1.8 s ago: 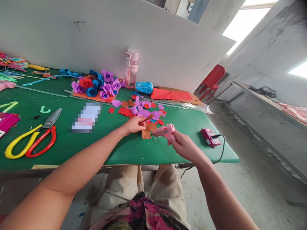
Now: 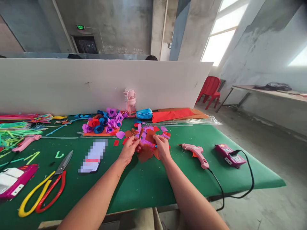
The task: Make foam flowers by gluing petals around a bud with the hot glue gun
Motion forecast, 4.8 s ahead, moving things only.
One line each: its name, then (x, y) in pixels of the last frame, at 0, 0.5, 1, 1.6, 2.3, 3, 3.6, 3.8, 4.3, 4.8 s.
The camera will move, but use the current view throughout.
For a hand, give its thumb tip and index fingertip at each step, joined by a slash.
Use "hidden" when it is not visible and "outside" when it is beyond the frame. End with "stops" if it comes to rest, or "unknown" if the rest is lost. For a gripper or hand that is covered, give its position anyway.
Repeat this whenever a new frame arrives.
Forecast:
brown flower bud on wire stem: (141, 133) (147, 135) (147, 137) (147, 137) (146, 137) (146, 137) (146, 136) (146, 136) (145, 133) (142, 134)
rounded brown petal: (150, 136) (159, 134) (158, 134) (157, 135) (156, 135) (156, 135) (153, 134) (152, 135) (152, 132) (150, 134)
left hand: (142, 140)/(140, 142) (148, 142)/(145, 143) (149, 143)/(146, 144) (150, 143)/(146, 144) (150, 143)/(147, 144) (149, 143)/(146, 144) (148, 142)/(145, 142) (149, 142)/(146, 142) (144, 139)/(142, 138) (145, 139)/(144, 139)
right hand: (153, 136)/(152, 141) (153, 135)/(151, 140) (153, 135)/(152, 141) (153, 135)/(150, 139) (152, 135)/(150, 140) (152, 136)/(148, 138) (144, 142)/(142, 140) (145, 141)/(143, 140) (146, 138)/(145, 139) (144, 139)/(145, 143)

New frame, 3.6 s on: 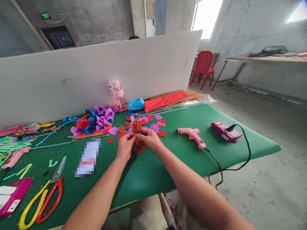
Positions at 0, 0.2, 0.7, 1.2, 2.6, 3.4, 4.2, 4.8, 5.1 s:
brown flower bud on wire stem: (137, 128) (137, 129) (135, 126) (133, 128) (133, 128) (131, 129) (131, 128) stops
left hand: (140, 135)/(138, 135) (141, 135)/(138, 135) (135, 132)/(134, 131) (136, 133)/(136, 132) (137, 133)/(136, 132) (137, 134)/(135, 133) (134, 133)/(133, 132) stops

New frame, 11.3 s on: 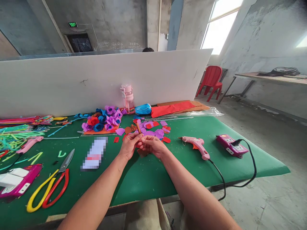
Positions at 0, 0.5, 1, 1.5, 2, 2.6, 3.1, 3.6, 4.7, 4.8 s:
brown flower bud on wire stem: (139, 129) (133, 125) (145, 136) (156, 166) (163, 189) (149, 166) (156, 170) (160, 174) (131, 150) (131, 151)
left hand: (142, 135)/(142, 136) (137, 132)/(137, 135) (146, 140)/(146, 143) (157, 176)/(154, 180) (160, 199)/(157, 200) (153, 181)/(150, 184) (156, 184)/(154, 185) (159, 189)/(157, 188) (137, 162)/(136, 161) (137, 163)/(136, 161)
right hand: (141, 139)/(140, 141) (142, 135)/(142, 138) (142, 140)/(141, 135) (151, 184)/(151, 171) (156, 202)/(155, 194) (192, 184)/(185, 175) (154, 181)/(154, 174) (157, 182)/(157, 182) (166, 172)/(163, 170) (166, 172)/(163, 171)

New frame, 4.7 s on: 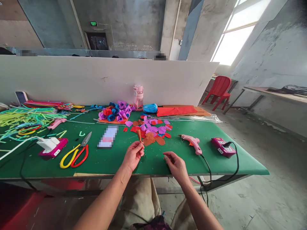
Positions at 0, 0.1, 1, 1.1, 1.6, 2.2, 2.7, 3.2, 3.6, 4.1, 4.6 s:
brown flower bud on wire stem: (140, 135) (140, 136) (142, 136) (142, 136) (143, 137) (143, 137) (143, 137) (142, 137) (152, 135) (160, 145) (160, 145)
squarish brown petal piece: (160, 141) (160, 141) (160, 141) (160, 141) (162, 140) (159, 142) (163, 139) (165, 138) (168, 145) (164, 167) (166, 182)
left hand: (143, 144)/(142, 144) (144, 145)/(143, 144) (145, 145)/(144, 145) (145, 145)/(144, 145) (145, 145)/(144, 146) (146, 146)/(144, 146) (145, 146)/(144, 147) (145, 146)/(143, 146) (151, 141)/(148, 143) (161, 166)/(157, 165) (124, 159)/(124, 154)
right hand: (165, 155)/(163, 155) (165, 156)/(163, 156) (167, 153)/(168, 160) (166, 148)/(167, 151) (163, 141)/(162, 139) (163, 146)/(161, 147) (166, 140)/(166, 142) (170, 138)/(170, 140) (175, 146)/(175, 148) (173, 170)/(171, 170) (162, 183)/(160, 180)

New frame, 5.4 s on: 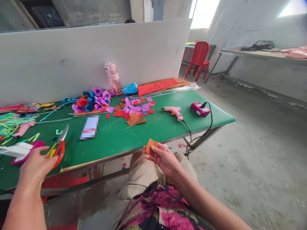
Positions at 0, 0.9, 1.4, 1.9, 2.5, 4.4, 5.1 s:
squarish brown petal piece: (152, 147) (151, 139) (151, 138) (151, 139) (152, 139) (149, 144) (149, 143)
red and yellow handled scissors: hidden (128, 171) (129, 172) (129, 172) (130, 171) hidden (65, 141)
right hand: (150, 145)/(150, 144) (149, 137)/(149, 137) (150, 137)/(149, 137) (149, 138)/(149, 138) (149, 139)/(149, 138) (148, 145)/(149, 145) (153, 138)/(154, 145)

